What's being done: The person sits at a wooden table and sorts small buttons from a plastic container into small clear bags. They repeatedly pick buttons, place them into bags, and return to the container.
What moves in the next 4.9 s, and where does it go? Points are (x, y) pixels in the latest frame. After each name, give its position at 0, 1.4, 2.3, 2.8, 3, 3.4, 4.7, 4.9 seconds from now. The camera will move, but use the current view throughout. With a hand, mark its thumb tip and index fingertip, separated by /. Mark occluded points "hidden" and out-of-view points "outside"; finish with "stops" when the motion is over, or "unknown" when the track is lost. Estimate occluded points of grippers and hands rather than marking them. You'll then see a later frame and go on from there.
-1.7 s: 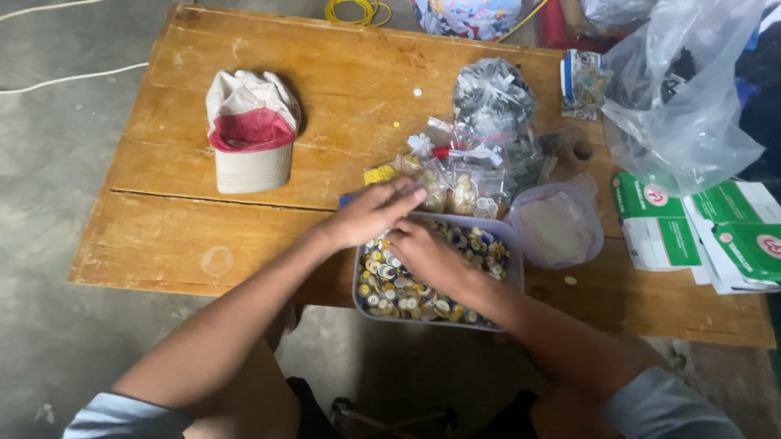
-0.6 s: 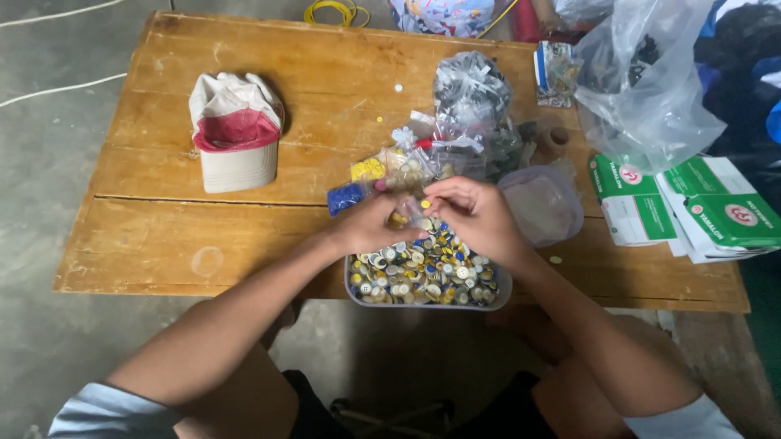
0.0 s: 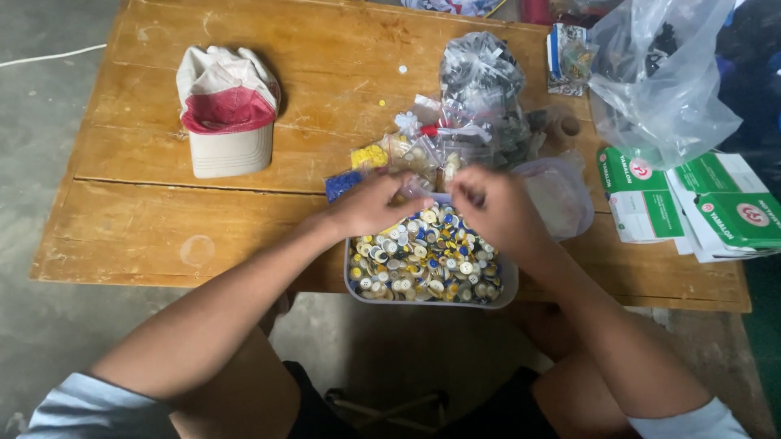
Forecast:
small clear bag of yellow buttons: (408, 195) (403, 191) (412, 207) (412, 201) (407, 201) (412, 212) stops
left hand: (429, 201)/(421, 190) (422, 209)/(424, 185) (417, 232)/(411, 213) (419, 219)/(420, 202) (414, 218)/(420, 195) (413, 234)/(417, 209) (431, 236)/(421, 219) (427, 235)/(418, 216)
right hand: (451, 197)/(450, 193) (428, 233)/(425, 233) (421, 228)/(417, 229) (421, 229)/(418, 222) (424, 227)/(418, 225) (437, 230)/(430, 233) (425, 237)/(425, 232) (424, 236)/(423, 227)

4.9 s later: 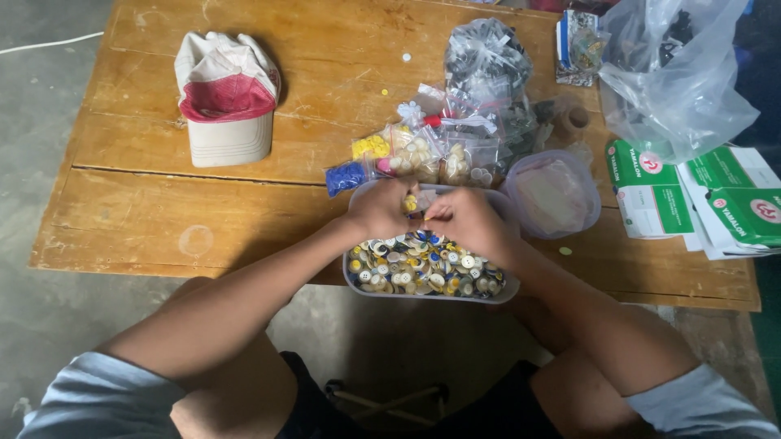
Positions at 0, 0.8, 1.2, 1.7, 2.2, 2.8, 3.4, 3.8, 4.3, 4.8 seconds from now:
small clear bag of yellow buttons: (416, 201) (406, 179) (407, 178) (409, 179) (408, 198) (403, 189) (409, 193) (409, 186) (411, 188) (408, 197)
left hand: (426, 226)/(418, 206) (417, 201)/(415, 187) (411, 200)/(410, 187) (420, 200)/(418, 185) (422, 217)/(415, 199) (400, 202)/(414, 187) (420, 208)/(426, 203) (418, 202)/(423, 191) (423, 205)/(429, 200) (411, 217)/(415, 214)
right hand: (424, 226)/(422, 217) (440, 206)/(429, 196) (439, 206)/(428, 195) (437, 201)/(429, 190) (443, 218)/(435, 220) (438, 219)/(437, 223) (437, 207)/(430, 206) (436, 200)/(431, 198) (433, 197)/(428, 194) (445, 212)/(444, 210)

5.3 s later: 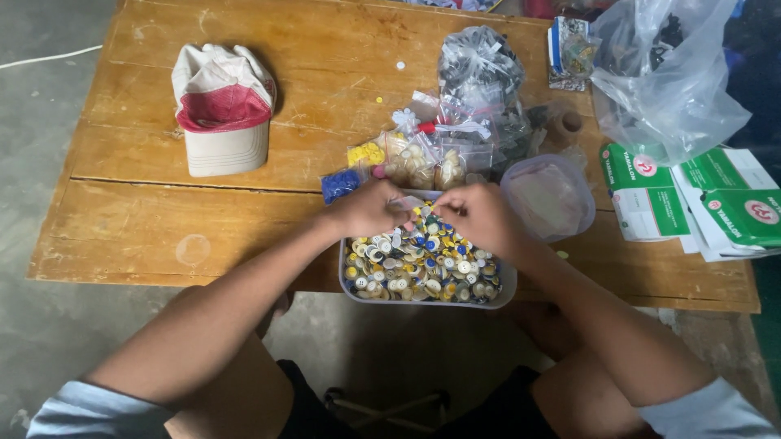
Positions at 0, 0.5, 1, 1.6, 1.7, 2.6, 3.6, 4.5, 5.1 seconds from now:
small clear bag of yellow buttons: (404, 204) (401, 197) (401, 192) (407, 213) (407, 214) (408, 217) (408, 203) (398, 226) (435, 173)
small yellow button: hidden (416, 203) (418, 202) (431, 190) (426, 194) hidden hidden hidden hidden
left hand: (412, 220)/(417, 226) (411, 212)/(418, 218) (416, 206)/(424, 204) (424, 179)/(430, 216) (422, 173)/(428, 219) (432, 188)/(434, 218) (428, 167)/(444, 192) (425, 167)/(429, 195) (425, 190)/(432, 163)
right hand: (439, 206)/(429, 207) (425, 208)/(419, 202) (428, 204)/(421, 197) (440, 196)/(430, 187) (434, 200)/(425, 191) (429, 204)/(426, 202) (443, 198)/(433, 192) (420, 219)/(422, 215) (449, 179)/(442, 179)

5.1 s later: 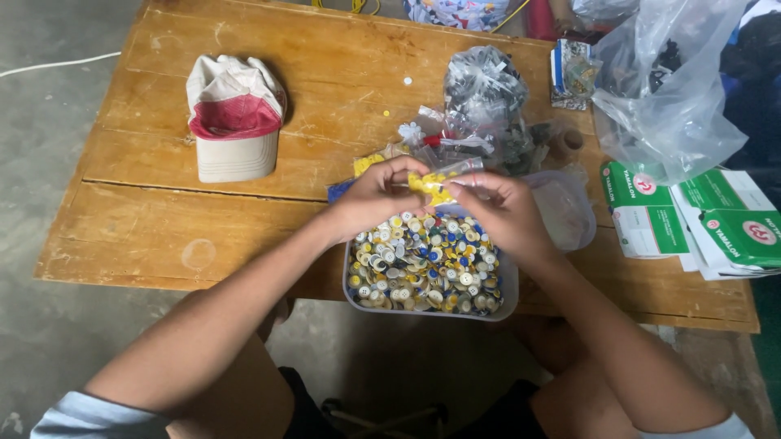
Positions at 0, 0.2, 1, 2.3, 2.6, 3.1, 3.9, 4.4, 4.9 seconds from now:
small clear bag of yellow buttons: (439, 184) (436, 184) (433, 184) (428, 198) (427, 198) (422, 198) (395, 178) (402, 182) (396, 184)
left hand: (429, 201)/(436, 175) (430, 198)/(435, 175) (426, 205)/(429, 183) (440, 194)/(437, 202) (432, 195)/(440, 198) (428, 194)/(434, 193) (389, 133)/(405, 142) (421, 153)/(433, 149) (398, 141)/(421, 148)
right hand: (453, 190)/(446, 190) (451, 196)/(446, 190) (442, 207)/(439, 198) (450, 180)/(439, 187) (445, 191)/(439, 185) (450, 190)/(449, 180) (432, 226)/(426, 219) (445, 246)/(456, 243) (438, 235)/(428, 230)

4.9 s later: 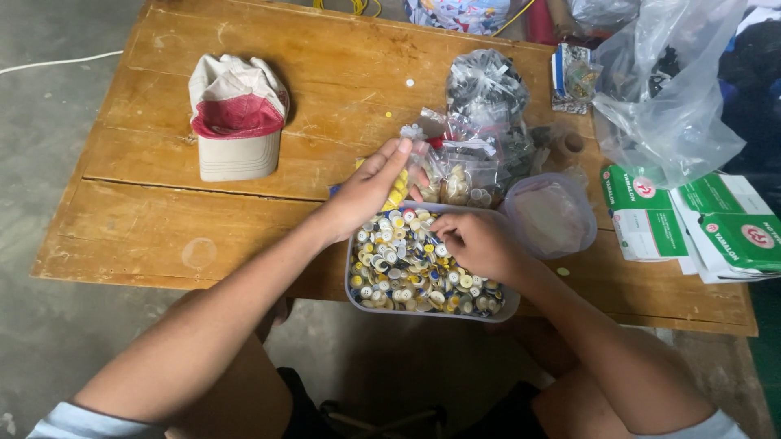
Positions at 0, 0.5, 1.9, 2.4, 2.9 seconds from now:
small clear bag of yellow buttons: (402, 185) (394, 179) (407, 207) (415, 209) (414, 211)
left hand: (404, 143)/(426, 150) (396, 137)/(418, 151) (434, 225)/(429, 203) (436, 225)/(430, 214) (432, 227)/(427, 215)
right hand: (442, 237)/(431, 232) (397, 273)/(386, 248) (447, 255)/(454, 249) (446, 260)/(443, 254) (451, 258)/(450, 249)

